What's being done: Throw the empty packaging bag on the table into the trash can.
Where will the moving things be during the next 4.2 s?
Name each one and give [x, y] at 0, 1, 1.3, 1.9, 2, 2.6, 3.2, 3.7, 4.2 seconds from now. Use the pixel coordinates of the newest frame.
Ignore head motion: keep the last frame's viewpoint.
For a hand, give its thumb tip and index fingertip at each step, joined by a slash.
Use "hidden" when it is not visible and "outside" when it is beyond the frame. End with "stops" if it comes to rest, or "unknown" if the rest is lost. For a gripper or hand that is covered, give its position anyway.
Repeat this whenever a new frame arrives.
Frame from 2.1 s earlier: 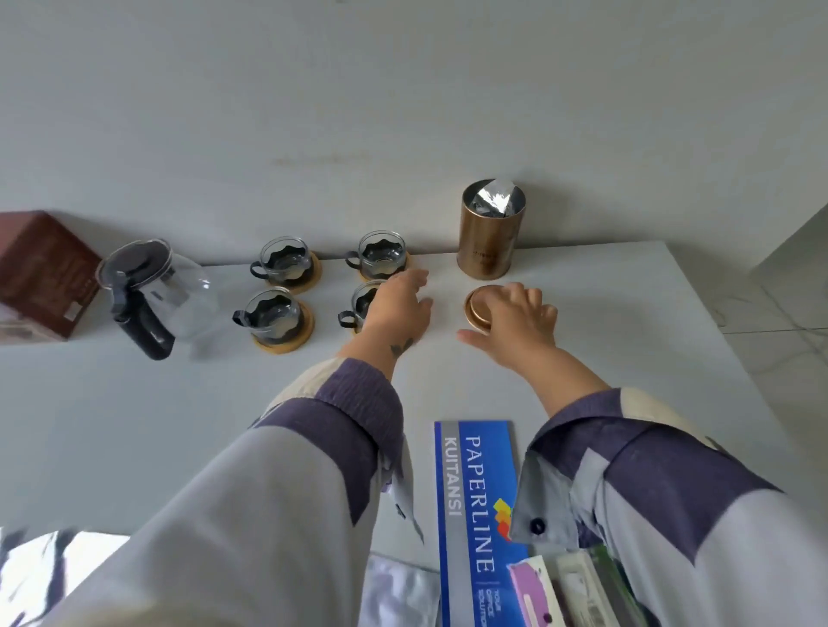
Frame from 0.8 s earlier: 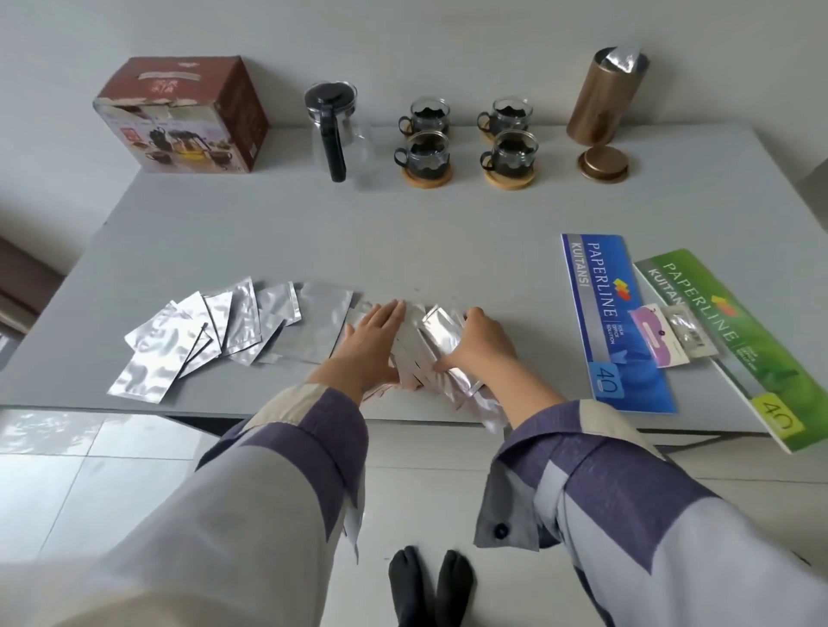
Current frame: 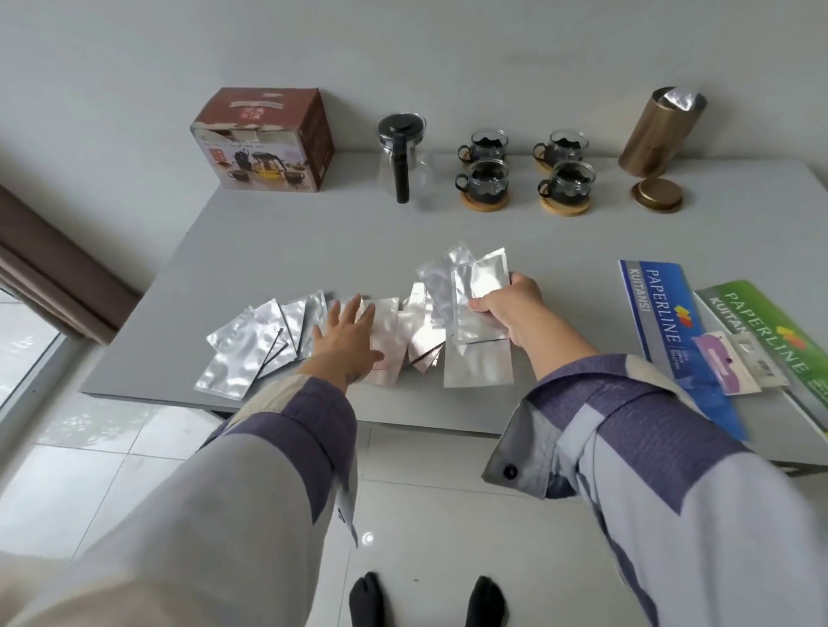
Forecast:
bunch of silver foil bags: [395, 334] [373, 334] [370, 334] [366, 334] [364, 333] [360, 338] [384, 336] [507, 325] outside
left hand: [380, 349]/[371, 298] [353, 353]/[351, 313] [352, 351]/[349, 313] [350, 350]/[349, 311] [339, 341]/[334, 299] [285, 348]/[244, 315] [332, 338]/[302, 306] [449, 321]/[438, 303] outside/[825, 421]
right hand: [465, 308]/[484, 285] [373, 338]/[440, 301] [377, 314]/[459, 313] [382, 321]/[413, 331] [382, 323]/[413, 330] [358, 329]/[395, 335] [369, 336]/[385, 343] [507, 328]/[519, 336] outside

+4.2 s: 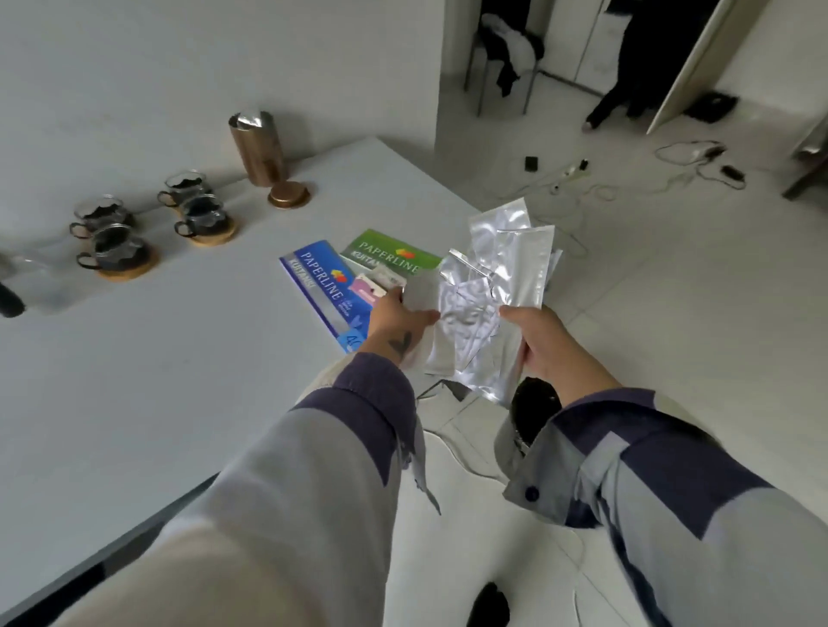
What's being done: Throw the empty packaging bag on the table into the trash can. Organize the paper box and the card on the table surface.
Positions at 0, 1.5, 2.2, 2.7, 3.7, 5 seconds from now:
bunch of silver foil bags: [481, 308] [583, 400] hidden hidden hidden hidden
blue Paperline receipt book: [333, 291] [333, 291] [333, 291] [349, 302] [347, 253] [341, 190]
green Paperline receipt book: [395, 256] [395, 256] [395, 256] [395, 267] [414, 236] [357, 189]
pink and white card pack: [376, 284] [376, 284] [376, 284] [378, 263] [394, 193] [344, 158]
left hand: [439, 310]/[416, 296] [581, 341]/[572, 312] [356, 287]/[342, 265] [332, 276]/[290, 271] [312, 210]/[303, 207] [323, 159]/[324, 163]
right hand: [494, 308]/[499, 307] [612, 358]/[611, 335] [412, 277]/[413, 267] [362, 260]/[375, 257] [381, 196]/[403, 177] [339, 154]/[347, 151]

